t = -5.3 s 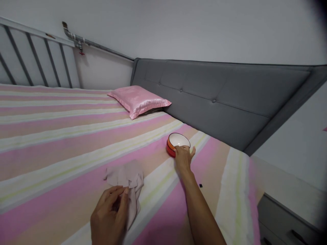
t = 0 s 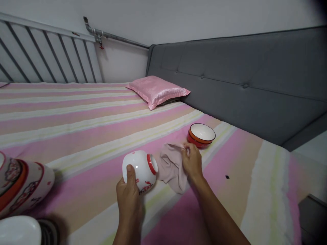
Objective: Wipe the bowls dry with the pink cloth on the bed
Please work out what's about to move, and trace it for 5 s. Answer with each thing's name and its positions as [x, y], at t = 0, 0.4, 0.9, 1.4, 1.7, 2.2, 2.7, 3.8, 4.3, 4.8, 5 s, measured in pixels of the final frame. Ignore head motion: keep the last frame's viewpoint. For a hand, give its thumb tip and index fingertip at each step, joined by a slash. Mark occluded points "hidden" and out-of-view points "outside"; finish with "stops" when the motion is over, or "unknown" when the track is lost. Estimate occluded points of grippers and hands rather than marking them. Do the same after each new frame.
white bowl with red foot and floral print: [139, 172] [142, 172] [143, 171] [149, 174] [153, 176] [156, 175] hidden [144, 179] [140, 180] [143, 173] [148, 166]
pink cloth: [173, 167] [186, 177] [159, 182] [161, 163] [161, 177] [166, 174] [154, 163] [165, 185] [160, 192] [159, 186] [158, 182]
left hand: [133, 162]/[140, 167] [139, 163]/[144, 175] [137, 166]/[146, 179] unknown
right hand: [183, 149]/[183, 149] [194, 138]/[187, 143] [160, 174]/[154, 176] [147, 179]/[138, 163] [159, 162]/[149, 154] [164, 155]/[155, 150] [139, 186]/[131, 170] [167, 157]/[156, 155] [161, 196]/[148, 169] [160, 187]/[150, 168] [161, 173]/[154, 159]

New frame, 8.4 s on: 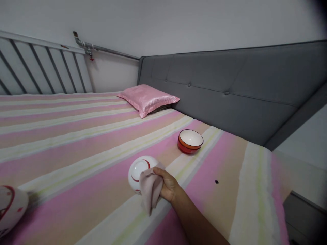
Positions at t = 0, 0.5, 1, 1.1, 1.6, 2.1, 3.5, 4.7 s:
white bowl with red foot and floral print: [143, 173] [141, 172] [142, 175] [143, 176] [141, 178] [134, 175] [144, 190] [148, 184]
pink cloth: [151, 187] [150, 185] [152, 192] [155, 194] [152, 195] [138, 198] [154, 187] [163, 183]
right hand: [153, 169]/[151, 169] [152, 170]/[150, 170] [156, 180]/[148, 168] [157, 182]/[148, 167] [154, 183]/[149, 163] [130, 201]/[134, 173] [148, 180]/[147, 177] [162, 162]/[154, 165]

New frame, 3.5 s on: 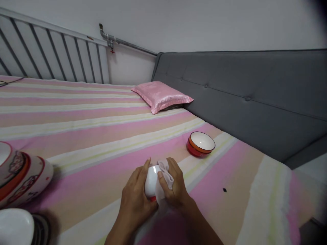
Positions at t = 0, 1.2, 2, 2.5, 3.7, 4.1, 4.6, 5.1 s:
white bowl with red foot and floral print: [154, 182] [157, 176] [159, 178] [158, 175] [154, 173] [158, 178] [160, 182] [157, 179]
pink cloth: [165, 180] [172, 179] [170, 180] [174, 179] [168, 184] [172, 181] [174, 183] [173, 185]
left hand: [151, 193]/[150, 158] [160, 188]/[144, 161] [160, 188]/[143, 158] [160, 188]/[147, 164] [158, 181]/[139, 162] [158, 188]/[147, 159] [158, 191]/[154, 164] [161, 190]/[149, 164]
right hand: [159, 172]/[158, 170] [173, 158]/[165, 160] [171, 160]/[163, 162] [175, 157]/[168, 158] [172, 158]/[166, 158] [173, 157]/[167, 162] [176, 153]/[179, 152] [181, 163]/[179, 170]

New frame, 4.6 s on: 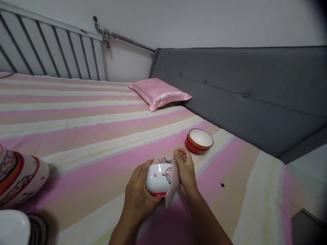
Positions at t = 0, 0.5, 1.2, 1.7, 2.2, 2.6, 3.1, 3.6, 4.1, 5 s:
white bowl with red foot and floral print: [159, 180] [157, 176] [155, 173] [156, 176] [157, 176] [158, 173] [157, 174] [156, 176] [154, 174] [155, 172]
pink cloth: [173, 180] [172, 182] [172, 175] [168, 194] [170, 202] [172, 196] [170, 197] [167, 194] [165, 178] [168, 187]
left hand: [158, 189]/[153, 161] [160, 187]/[148, 162] [162, 185]/[144, 160] [156, 185]/[149, 160] [158, 183]/[150, 159] [160, 180]/[145, 159] [159, 181]/[146, 158] [155, 183]/[148, 157] [155, 183]/[145, 157] [161, 182]/[145, 164]
right hand: [175, 151]/[178, 150] [180, 160]/[178, 167] [169, 164]/[166, 151] [164, 161]/[157, 157] [163, 163]/[152, 156] [171, 157]/[160, 151] [170, 161]/[158, 151] [163, 167]/[155, 150] [169, 159]/[168, 153] [169, 158]/[163, 148]

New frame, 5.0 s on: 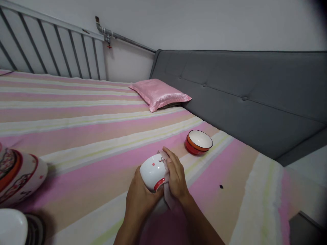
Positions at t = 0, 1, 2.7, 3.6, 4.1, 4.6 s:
pink cloth: [168, 187] [163, 184] [174, 192] [170, 181] [168, 180] [169, 185]
left hand: [160, 182]/[145, 164] [159, 186]/[143, 158] unknown
right hand: [169, 159]/[163, 148] [162, 165]/[154, 153] [174, 156]/[165, 149] [175, 158]/[171, 143] [167, 157]/[165, 155] [168, 158]/[163, 155]

